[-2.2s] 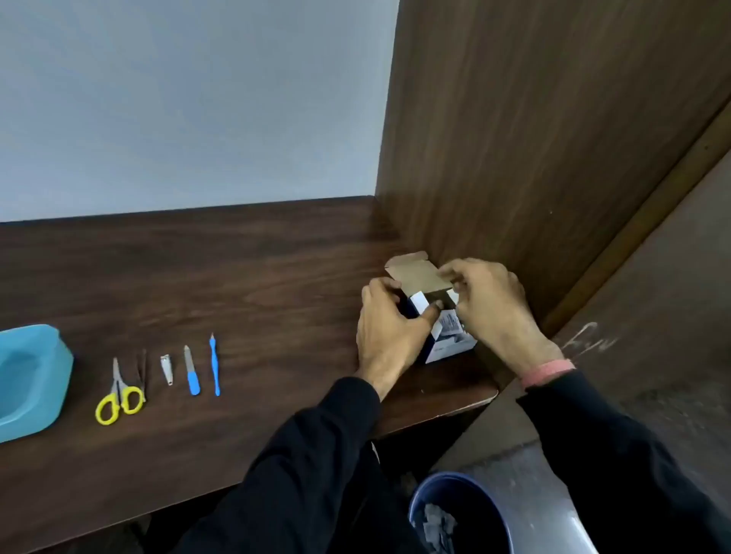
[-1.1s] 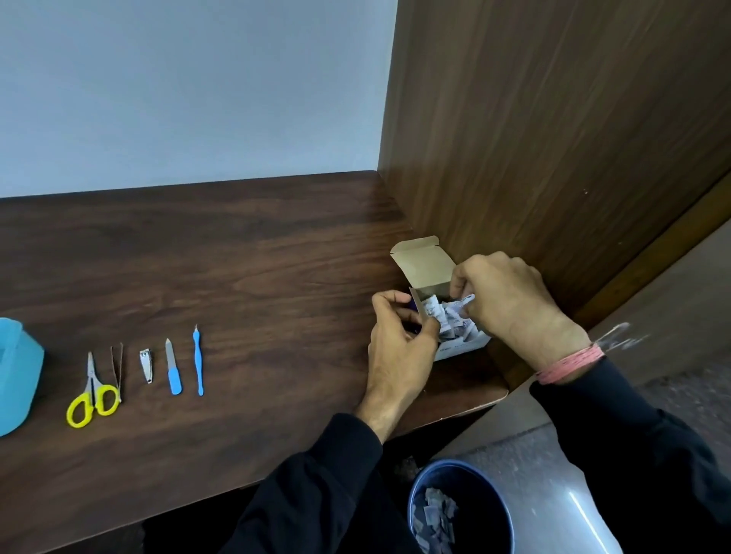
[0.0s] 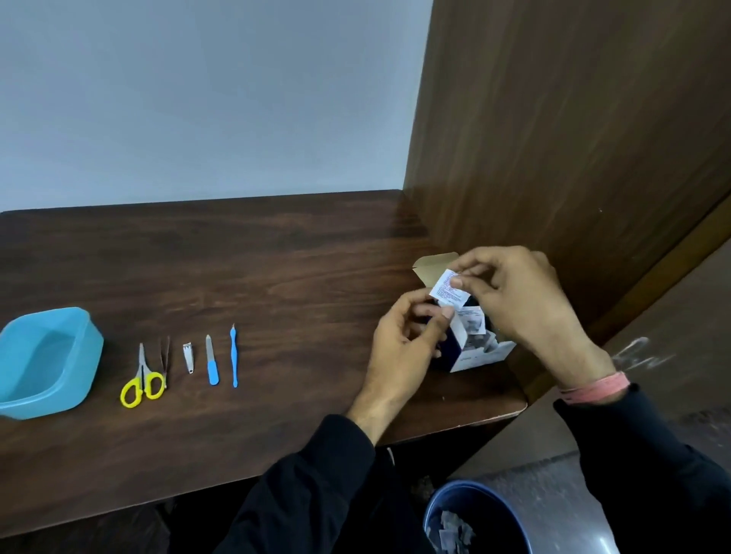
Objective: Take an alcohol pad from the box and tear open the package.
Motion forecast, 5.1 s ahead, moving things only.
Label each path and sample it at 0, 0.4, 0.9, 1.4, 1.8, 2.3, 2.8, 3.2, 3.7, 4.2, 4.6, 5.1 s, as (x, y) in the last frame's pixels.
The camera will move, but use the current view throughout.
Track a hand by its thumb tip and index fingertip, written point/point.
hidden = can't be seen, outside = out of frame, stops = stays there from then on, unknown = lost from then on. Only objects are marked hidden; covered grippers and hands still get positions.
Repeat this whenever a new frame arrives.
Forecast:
white printed pad packet: (450, 290) (321, 328) (311, 350) (308, 352) (311, 352) (315, 354) (311, 348) (312, 350) (312, 350) (350, 295) stops
small white alcohol pad: hidden hidden hidden hidden hidden hidden hidden hidden (331, 344) (365, 314) (372, 306) (331, 318)
left hand: (446, 309)/(439, 295) (314, 337)/(323, 331) (308, 357)/(307, 350) (298, 357)/(306, 344) (297, 355)/(309, 346) (299, 356)/(312, 347) (295, 354)/(306, 341) (295, 356)/(308, 343) (304, 352)/(306, 347) (345, 291)/(337, 293) (354, 289)/(340, 282) (326, 323)/(323, 314)
right hand: (455, 279)/(451, 270) (330, 334)/(325, 321) (333, 346)/(335, 338) (325, 359)/(322, 355) (329, 349)/(325, 345) (329, 354)/(334, 354) (330, 353)/(322, 344) (321, 360)/(326, 353) (331, 352)/(339, 347) (361, 320)/(370, 307) (373, 309)/(368, 305) (334, 323)/(330, 318)

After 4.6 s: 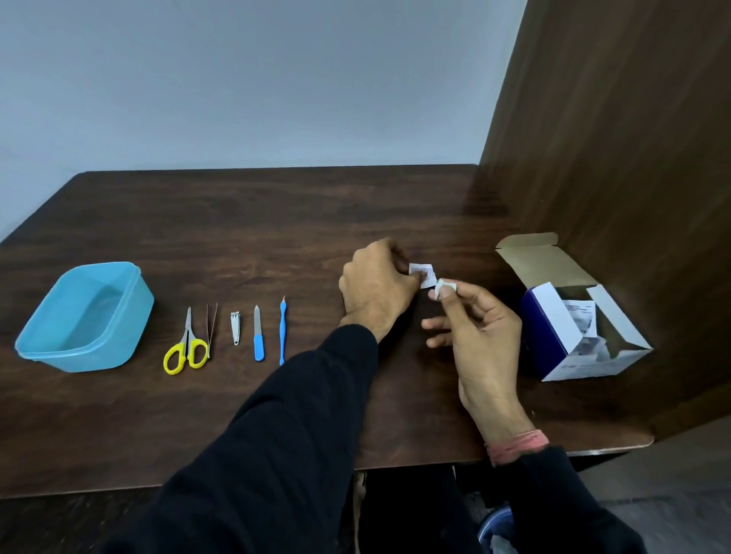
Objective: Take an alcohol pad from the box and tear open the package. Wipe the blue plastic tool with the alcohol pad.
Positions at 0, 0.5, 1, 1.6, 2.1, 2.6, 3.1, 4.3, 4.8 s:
small white alcohol pad: (445, 288) (396, 297) (330, 330) (369, 320) (384, 305) (412, 291) (367, 310) (379, 307) (361, 312)
blue plastic cuticle tool: (282, 331) (282, 331) (280, 331) (321, 323) (360, 295) (380, 291) (344, 324) (336, 349) (338, 342)
left hand: (421, 269)/(405, 260) (391, 302)/(388, 290) (277, 342)/(269, 337) (326, 313)/(300, 312) (360, 283)/(327, 296) (380, 289)/(368, 286) (335, 331)/(335, 330) (337, 339)/(341, 325) (330, 340)/(348, 328)
right hand: (446, 292)/(441, 287) (399, 304)/(395, 297) (336, 331)/(327, 333) (371, 323)/(365, 317) (386, 307)/(380, 303) (411, 292)/(409, 287) (372, 316)/(368, 308) (383, 311)/(375, 301) (379, 318)/(374, 310)

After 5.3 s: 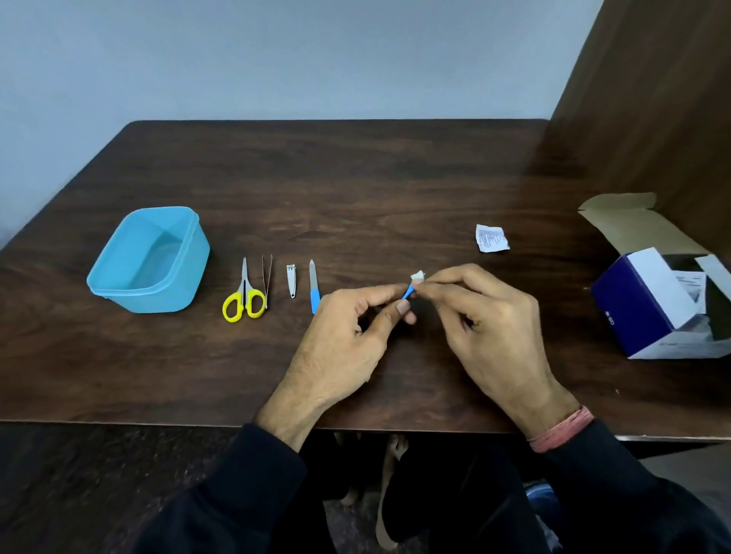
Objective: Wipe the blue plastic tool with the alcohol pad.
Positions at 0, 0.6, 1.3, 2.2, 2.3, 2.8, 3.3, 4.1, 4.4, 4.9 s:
left hand: (395, 300)/(417, 293) (396, 303)/(417, 292) (396, 303)/(416, 304) (397, 299)/(415, 306) (397, 300)/(414, 304) (397, 297)/(413, 307) (395, 294)/(412, 305) (396, 296)/(412, 307) (394, 294)/(410, 308) (394, 293)/(414, 299)

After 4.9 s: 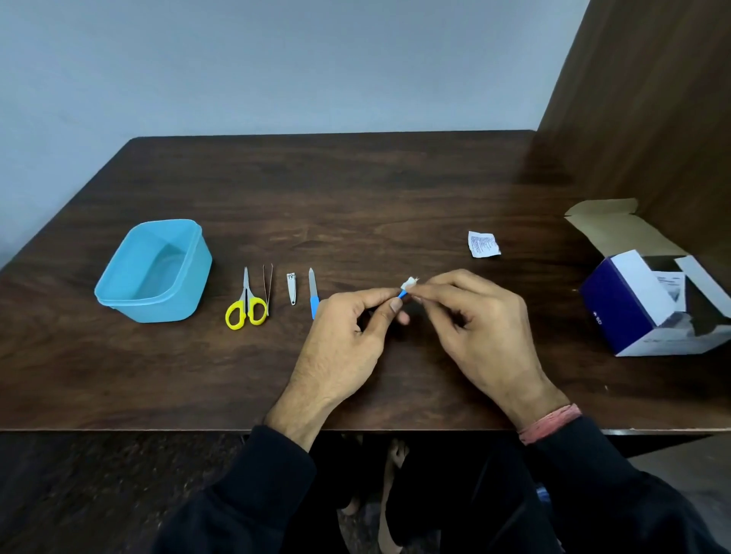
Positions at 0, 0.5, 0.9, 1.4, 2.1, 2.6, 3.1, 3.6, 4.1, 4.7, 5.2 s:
small white alcohol pad: (409, 283) (416, 280) (408, 286) (407, 288) (416, 279) (409, 288) (416, 281) (411, 286) (421, 272) stops
left hand: (391, 299)/(411, 304) (392, 299)/(408, 312) (392, 298)/(412, 300) (392, 298)/(411, 304) (392, 298)/(410, 311) (392, 299)/(410, 307) (392, 299)/(410, 300) (394, 300)/(414, 296) (392, 308)/(413, 286) (394, 310)/(406, 298) (391, 308)/(405, 296)
right hand: (431, 293)/(418, 284) (441, 290)/(424, 282) (432, 295)/(418, 283) (434, 297)/(415, 288) (436, 294)/(419, 283) (433, 296)/(416, 289) (436, 295)/(417, 289) (429, 298)/(414, 293) (446, 283)/(434, 272) (438, 287)/(432, 273) (435, 291)/(430, 276)

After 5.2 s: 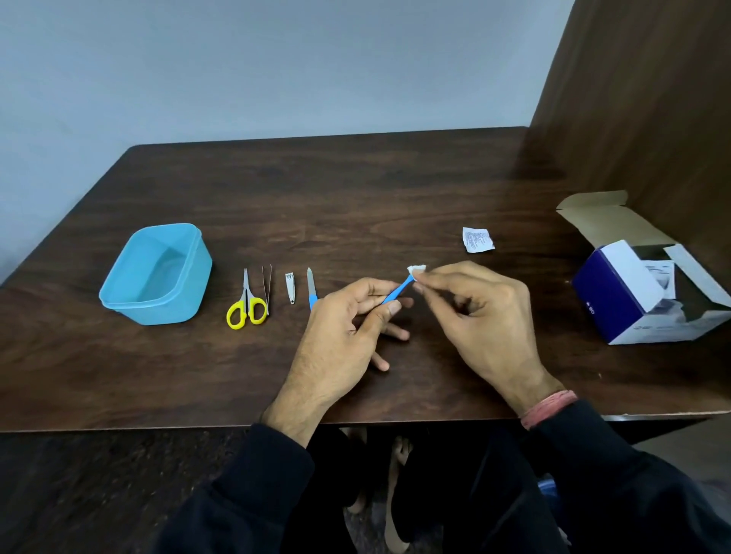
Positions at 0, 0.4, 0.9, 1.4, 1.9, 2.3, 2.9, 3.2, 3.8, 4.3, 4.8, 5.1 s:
small white alcohol pad: (417, 270) (416, 271) (414, 273) (422, 267) (416, 273) (431, 263) (423, 270) (413, 279) (415, 278) (424, 270) stops
left hand: (388, 303)/(401, 291) (390, 303)/(401, 291) (390, 303)/(404, 291) (387, 299)/(409, 275) (383, 304)/(403, 283) stops
right hand: (431, 286)/(425, 272) (432, 288)/(422, 272) (430, 286)/(418, 275) (443, 282)/(429, 263) (436, 288)/(422, 278) (447, 280)/(436, 267) (440, 286)/(426, 276) stops

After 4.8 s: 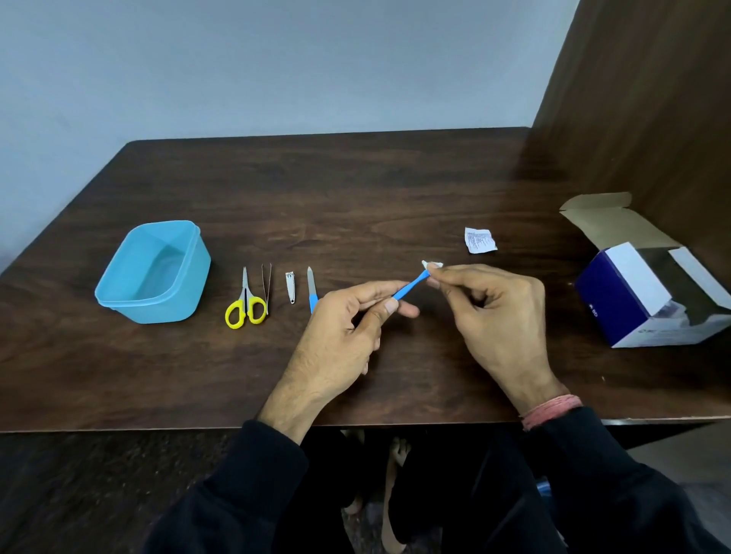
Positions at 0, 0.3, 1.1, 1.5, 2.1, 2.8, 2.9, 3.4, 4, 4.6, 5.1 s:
left hand: (381, 302)/(401, 283) (382, 301)/(400, 284) (381, 303)/(399, 285) (382, 302)/(400, 283) (382, 301)/(399, 282) (392, 308)/(404, 284) (391, 308)/(406, 284) (396, 307)/(408, 295) (387, 299)/(400, 290) stops

